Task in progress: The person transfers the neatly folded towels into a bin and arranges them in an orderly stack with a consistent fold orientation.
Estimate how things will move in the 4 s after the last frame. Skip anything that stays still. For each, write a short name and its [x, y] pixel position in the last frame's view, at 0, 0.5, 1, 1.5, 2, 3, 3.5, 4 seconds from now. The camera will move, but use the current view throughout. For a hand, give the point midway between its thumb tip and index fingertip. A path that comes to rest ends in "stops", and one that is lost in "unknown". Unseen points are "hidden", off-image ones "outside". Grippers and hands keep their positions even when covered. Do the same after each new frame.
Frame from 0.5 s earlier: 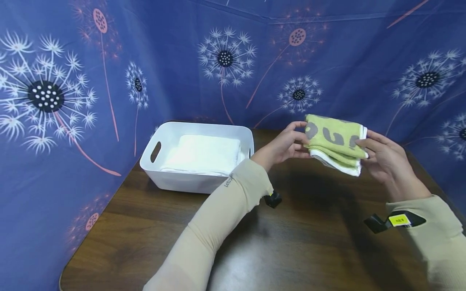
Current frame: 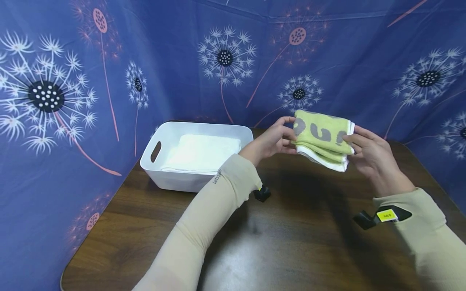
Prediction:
folded green towel with gray letters: [323, 139] [309, 136] [295, 132] [281, 128] [267, 124] [237, 123] [224, 126] [219, 129]
left hand: [302, 128] [288, 125] [274, 122] [261, 119] [248, 115] [219, 115] [207, 118] [201, 123]
right hand: [352, 129] [337, 125] [323, 120] [310, 116] [296, 113] [264, 114] [251, 116] [246, 120]

